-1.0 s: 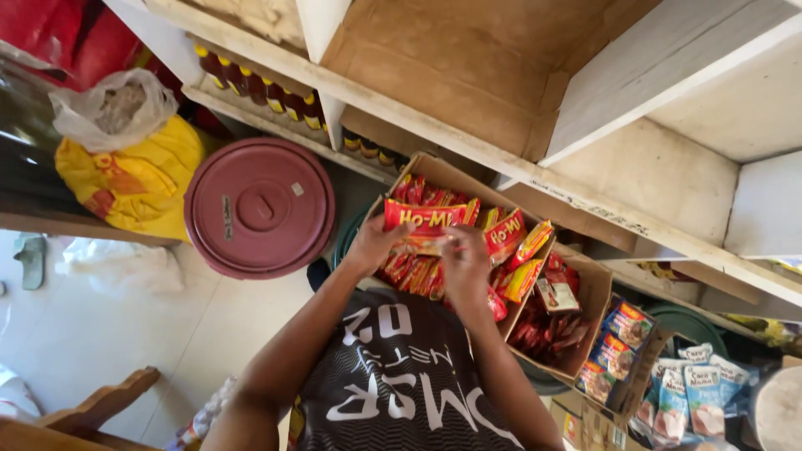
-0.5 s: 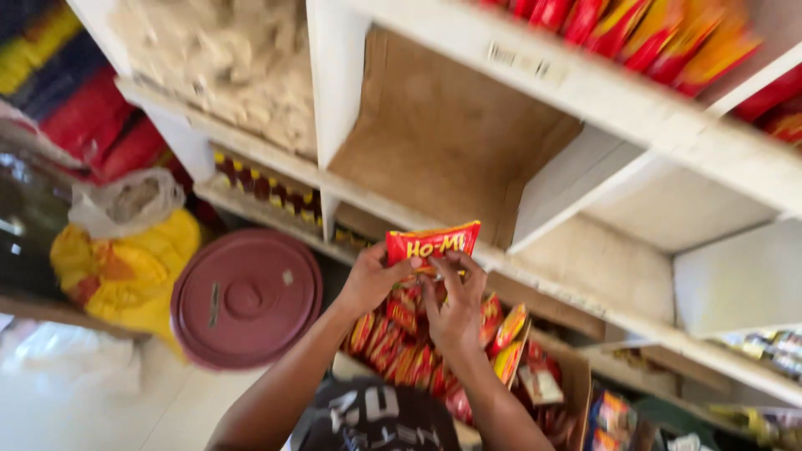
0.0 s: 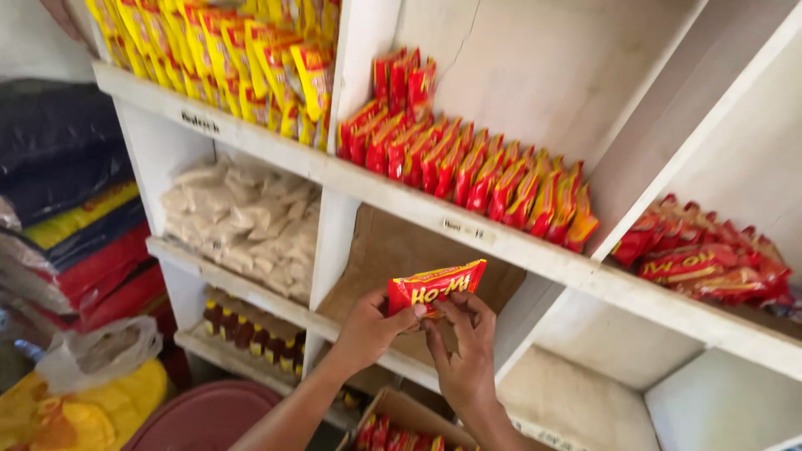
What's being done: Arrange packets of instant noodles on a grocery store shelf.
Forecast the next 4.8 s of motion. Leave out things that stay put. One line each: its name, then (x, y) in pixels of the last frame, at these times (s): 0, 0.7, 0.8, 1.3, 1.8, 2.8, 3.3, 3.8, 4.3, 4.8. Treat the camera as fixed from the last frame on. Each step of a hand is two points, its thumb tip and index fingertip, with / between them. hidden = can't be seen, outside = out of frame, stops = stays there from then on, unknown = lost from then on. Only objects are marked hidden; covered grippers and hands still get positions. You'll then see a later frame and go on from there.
red Ho-Mi noodle packet: (435, 289) (449, 138) (451, 107) (448, 67) (440, 80) (431, 110) (431, 110) hidden hidden hidden
left hand: (417, 310)/(422, 296) (446, 159)/(445, 143) (451, 131)/(436, 103) (451, 86)/(437, 79) (442, 107)/(424, 89) (354, 214)/(358, 214) outside outside outside outside
right hand: (429, 328)/(439, 303) (450, 171)/(458, 151) (454, 140)/(463, 119) (453, 95)/(453, 83) (444, 101)/(445, 93) (447, 99)/(450, 97) outside outside outside outside

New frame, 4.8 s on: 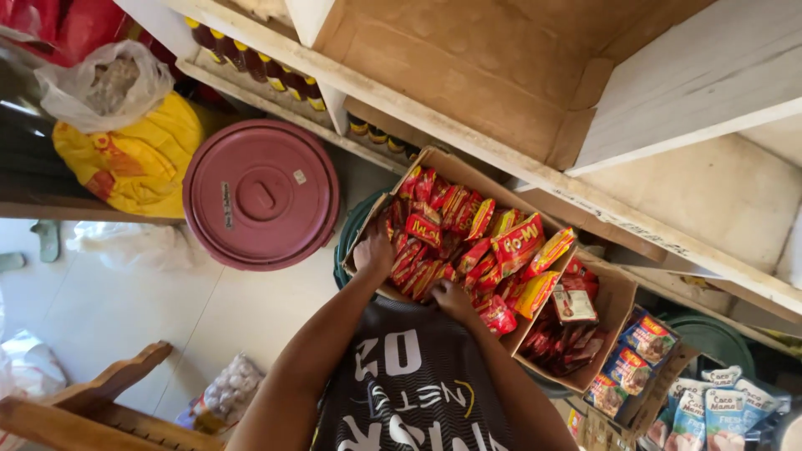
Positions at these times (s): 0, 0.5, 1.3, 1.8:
red and yellow Ho-Mi noodle packet: hidden (419, 260) (444, 240) (453, 246)
left hand: (392, 241)/(381, 221) (414, 232)/(396, 213) (417, 213)/(415, 219) (417, 214)/(416, 222)
right hand: (432, 288)/(430, 286) (421, 280)/(431, 243) (479, 235)/(473, 240) (488, 230)/(480, 239)

